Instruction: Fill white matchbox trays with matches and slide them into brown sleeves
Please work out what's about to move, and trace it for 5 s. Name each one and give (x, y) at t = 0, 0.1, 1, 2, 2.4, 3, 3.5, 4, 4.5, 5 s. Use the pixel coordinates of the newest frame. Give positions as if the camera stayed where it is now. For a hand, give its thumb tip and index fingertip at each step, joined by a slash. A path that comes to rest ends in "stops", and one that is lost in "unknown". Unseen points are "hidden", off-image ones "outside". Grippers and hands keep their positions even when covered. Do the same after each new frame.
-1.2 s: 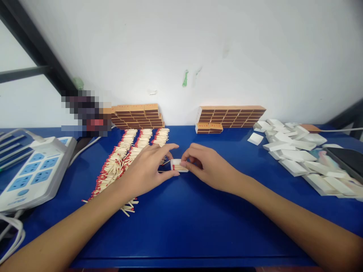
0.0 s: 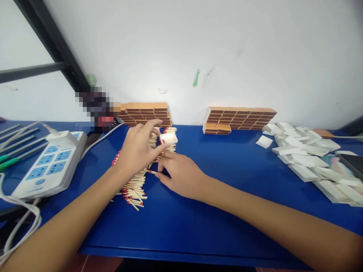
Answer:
white matchbox tray: (168, 138) (169, 139) (172, 143) (173, 145) (173, 145) (180, 152) (166, 137) (167, 138) (171, 143) (172, 145)
red-tipped match: (152, 172) (154, 175) (166, 168) (193, 185) (176, 173) (180, 150) hidden hidden hidden hidden
left hand: (166, 144)/(164, 124) (167, 145)/(164, 125) (172, 147)/(167, 127) (173, 150)/(168, 129) (172, 149)/(168, 127) (179, 158)/(177, 130) (164, 141)/(159, 119) (165, 143)/(161, 122) (169, 147)/(166, 126) (171, 149)/(168, 128)
right hand: (156, 173)/(160, 173) (159, 175)/(163, 176) (173, 169)/(174, 168) (199, 182)/(201, 185) (181, 172)/(183, 170) (187, 149)/(186, 151) (162, 171)/(151, 167) (163, 173)/(165, 173) (179, 171)/(182, 171) (182, 167)/(184, 170)

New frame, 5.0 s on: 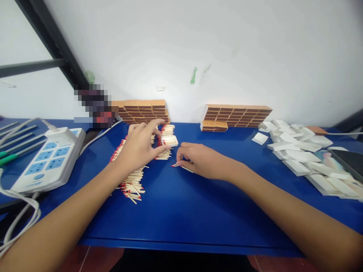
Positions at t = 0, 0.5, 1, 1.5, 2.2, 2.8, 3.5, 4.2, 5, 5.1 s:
white matchbox tray: (170, 141) (171, 143) (177, 150) (174, 145) (174, 146) (174, 147) (174, 143) (174, 147) stops
left hand: (169, 145)/(165, 125) (171, 147)/(168, 125) (177, 155)/(177, 130) (172, 150)/(170, 128) (172, 150)/(170, 128) (173, 152)/(172, 129) (172, 148)/(169, 126) (172, 151)/(171, 128) stops
right hand: (180, 162)/(181, 165) (178, 161)/(180, 163) (180, 146)/(181, 148) (190, 156)/(189, 157) (192, 154)/(194, 156) (192, 153)/(195, 156) (186, 149)/(184, 149) (195, 159)/(196, 162) (185, 171)/(193, 165) (183, 173)/(191, 169)

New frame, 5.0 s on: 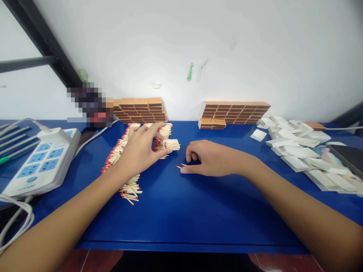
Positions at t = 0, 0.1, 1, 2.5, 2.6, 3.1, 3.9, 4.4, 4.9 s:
white matchbox tray: (172, 145) (172, 145) (178, 154) (180, 158) (179, 158) (179, 158) (164, 134) (166, 138) (175, 148)
left hand: (170, 150)/(167, 127) (170, 149)/(168, 127) (176, 161)/(177, 137) (176, 165)/(179, 140) (177, 165)/(179, 140) (177, 165)/(179, 141) (161, 139)/(158, 116) (163, 142)/(160, 120) (171, 154)/(171, 128)
right hand: (182, 170)/(191, 164) (181, 171)/(189, 168) (188, 155)/(190, 155) (185, 151)/(188, 154) (185, 156)/(185, 157) (182, 157)/(185, 159) (165, 161)/(163, 162) (165, 161)/(165, 162) (177, 145)/(177, 146)

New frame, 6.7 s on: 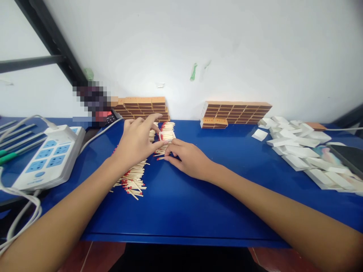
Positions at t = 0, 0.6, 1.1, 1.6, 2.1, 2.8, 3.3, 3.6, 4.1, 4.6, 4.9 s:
white matchbox tray: (167, 136) (174, 144) (168, 136) (167, 134) (167, 135) (170, 137) (166, 132) (167, 133) (171, 142) (177, 145) (167, 133)
red-tipped match: (161, 159) (161, 159) (161, 159) (160, 160) (159, 162) (173, 135) hidden hidden hidden hidden hidden
left hand: (166, 140)/(163, 118) (173, 150)/(173, 124) (165, 140)/(163, 117) (163, 138)/(161, 116) (163, 139)/(161, 117) (169, 142)/(166, 117) (166, 136)/(160, 115) (164, 137)/(161, 114) (170, 147)/(168, 122) (174, 149)/(174, 124) (165, 138)/(162, 115)
right hand: (167, 157)/(167, 158) (179, 143)/(179, 144) (172, 154)/(172, 155) (169, 157)/(169, 159) (165, 160)/(167, 161) (179, 138)/(179, 140) (168, 153)/(169, 155) (173, 157)/(175, 159) (182, 142)/(184, 144) (181, 142)/(181, 145) (171, 158)/(172, 159)

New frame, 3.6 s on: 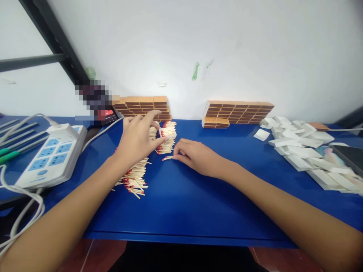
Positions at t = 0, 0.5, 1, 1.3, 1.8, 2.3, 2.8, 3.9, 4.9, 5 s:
white matchbox tray: (168, 132) (172, 141) (178, 144) (169, 133) (170, 133) (170, 135) (178, 144) (168, 133) (175, 141) (173, 138)
red-tipped match: (167, 159) (167, 159) (167, 159) (167, 159) (164, 157) (167, 158) (178, 141) hidden hidden hidden
left hand: (166, 137)/(162, 114) (171, 146)/(170, 121) (176, 149)/(175, 123) (167, 138)/(164, 114) (168, 138)/(164, 116) (169, 139)/(164, 118) (176, 150)/(175, 124) (167, 138)/(164, 116) (175, 146)/(171, 122) (173, 142)/(168, 119)
right hand: (174, 156)/(176, 158) (183, 141)/(185, 143) (182, 141)/(182, 144) (172, 157)/(173, 158) (170, 156)/(167, 155) (173, 156)/(173, 158) (182, 141)/(182, 144) (169, 154)/(168, 154) (179, 140)/(179, 143) (180, 138)/(179, 141)

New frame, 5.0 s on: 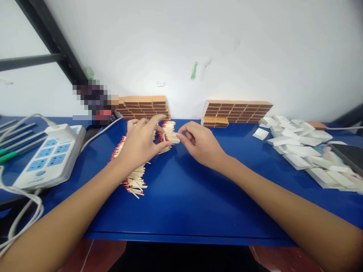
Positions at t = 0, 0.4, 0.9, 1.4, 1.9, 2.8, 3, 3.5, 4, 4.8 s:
white matchbox tray: (172, 138) (166, 129) (166, 131) (167, 132) (179, 143) (169, 133) (170, 133) stops
red-tipped match: hidden hidden (167, 158) (168, 158) (168, 158) (168, 158) (167, 160) (171, 153) (177, 150) (178, 152)
left hand: (172, 141)/(167, 119) (164, 133)/(157, 113) (164, 135)/(159, 114) (164, 136)/(159, 115) (178, 149)/(175, 123) (169, 137)/(163, 116) (169, 137)/(163, 116) stops
right hand: (179, 137)/(178, 140) (168, 153)/(165, 154) (176, 155)/(177, 158) (176, 158)/(178, 160) (184, 140)/(184, 142) (177, 153)/(179, 156) (174, 156)/(176, 159) (177, 150)/(178, 153) (184, 149)/(184, 149) (180, 149)/(182, 152)

